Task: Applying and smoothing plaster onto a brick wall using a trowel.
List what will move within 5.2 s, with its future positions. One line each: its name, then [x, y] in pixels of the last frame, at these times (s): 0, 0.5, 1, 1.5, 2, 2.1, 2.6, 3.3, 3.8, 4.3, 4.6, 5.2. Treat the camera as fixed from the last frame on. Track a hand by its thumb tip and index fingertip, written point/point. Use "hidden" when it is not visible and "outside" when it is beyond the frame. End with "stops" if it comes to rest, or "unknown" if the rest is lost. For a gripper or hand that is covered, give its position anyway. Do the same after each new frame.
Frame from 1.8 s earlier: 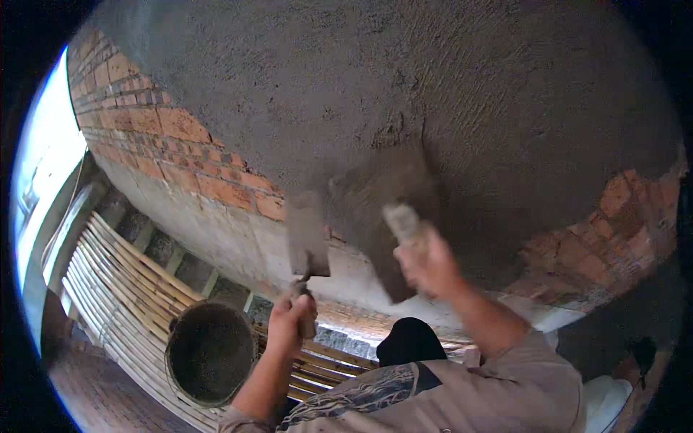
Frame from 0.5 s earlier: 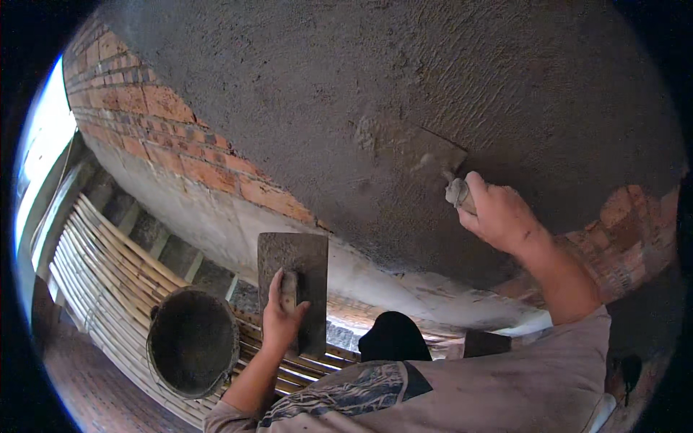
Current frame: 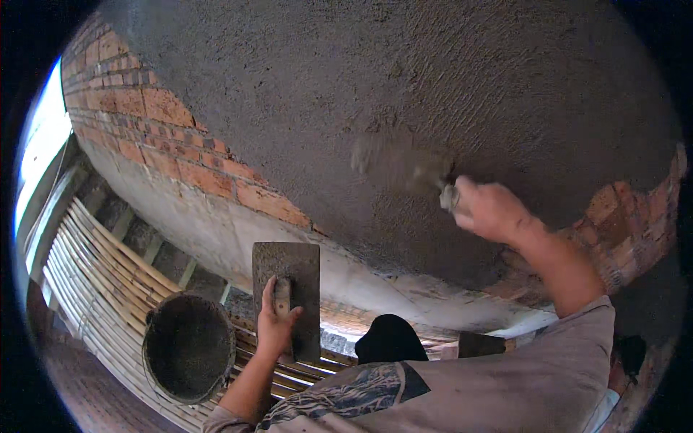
metal trowel with wooden handle: [414, 173] [425, 191] [430, 257] [467, 99] [404, 217] [405, 192] [401, 151] [398, 178] [401, 176] [366, 234] [385, 189] [461, 90]
rectangular plastering float: [287, 301] [294, 302] [303, 302] [297, 305] [285, 310] [283, 310] [286, 304] [286, 309] [281, 295] [287, 303] [280, 302] [274, 301]
left hand: [298, 317]/[274, 281] [305, 318]/[282, 283] [313, 314]/[291, 282] [306, 315]/[285, 283] [292, 321]/[272, 287] [291, 322]/[271, 289] [294, 315]/[274, 284] [294, 320]/[274, 290] [286, 311]/[261, 284] [284, 315]/[269, 292] [284, 315]/[266, 296] [276, 314]/[260, 295]
right hand: [463, 217]/[470, 200] [472, 235]/[479, 218] [479, 263]/[480, 246] [492, 167]/[507, 154] [439, 234]/[450, 219] [443, 219]/[455, 207] [445, 195]/[459, 179] [437, 212]/[452, 198] [448, 226]/[455, 206] [461, 245]/[442, 234] [447, 231]/[441, 207] [492, 165]/[504, 150]

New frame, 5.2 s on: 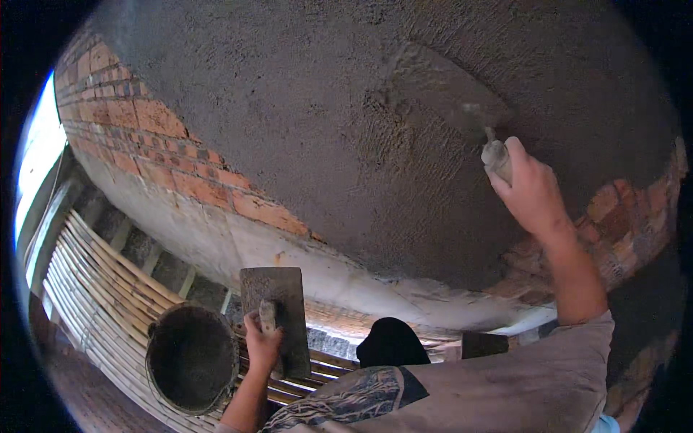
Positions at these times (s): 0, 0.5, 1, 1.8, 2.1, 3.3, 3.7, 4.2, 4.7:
metal trowel with wooden handle: [461, 102] [419, 127] [438, 122] [441, 130] [468, 106] [441, 102] [428, 211] [410, 198] [418, 218]
rectangular plastering float: [275, 320] [269, 323] [259, 319] [260, 325] [262, 321] [268, 325] [277, 324] [288, 323] [285, 321]
left hand: [278, 333]/[260, 316] [271, 334]/[253, 316] [263, 332]/[242, 317] [263, 339]/[242, 323] [265, 336]/[244, 320] [269, 336]/[250, 320] [280, 337]/[260, 320] [290, 335]/[271, 319] [287, 331]/[269, 315]
right hand: [494, 180]/[507, 165] [473, 195]/[479, 171] [481, 197]/[489, 176] [482, 197]/[495, 182] [508, 173]/[521, 158] [477, 161]/[490, 152] [462, 243]/[473, 228] [449, 231]/[457, 218] [455, 246]/[459, 235]

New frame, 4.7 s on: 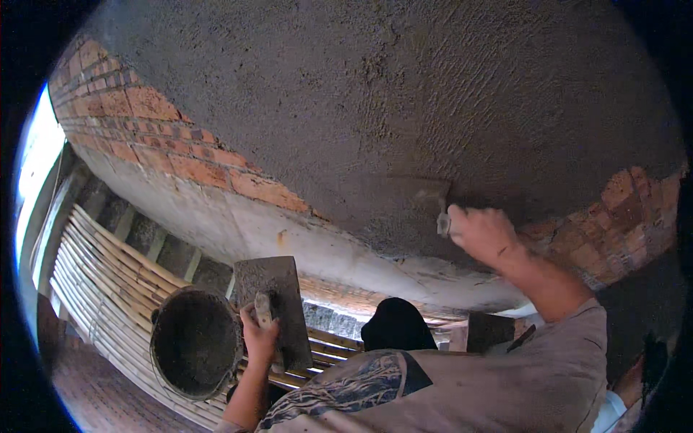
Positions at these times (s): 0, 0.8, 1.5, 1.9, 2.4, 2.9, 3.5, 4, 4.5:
metal trowel with wooden handle: [417, 197] [421, 45] [424, 175] [424, 126] [298, 211] [260, 284] [281, 266] [284, 275] [295, 274]
rectangular plastering float: [272, 313] [256, 326] [266, 323] [269, 333] [274, 330] [300, 285] [451, 144] [393, 188] [464, 103]
left hand: [274, 324]/[255, 307] [259, 340]/[237, 321] [270, 336]/[248, 317] [272, 345]/[250, 326] [293, 343]/[278, 320] [317, 313]/[319, 302] [330, 326]/[329, 314] [324, 332]/[323, 324] [327, 329]/[325, 325]
right hand: [461, 231]/[466, 217] [488, 134]/[510, 112] [477, 221]/[488, 199] [470, 211]/[489, 196] [352, 302]/[343, 270] [330, 304]/[324, 285] [432, 206]/[440, 188] [396, 217]/[404, 204] [451, 136]/[457, 134]

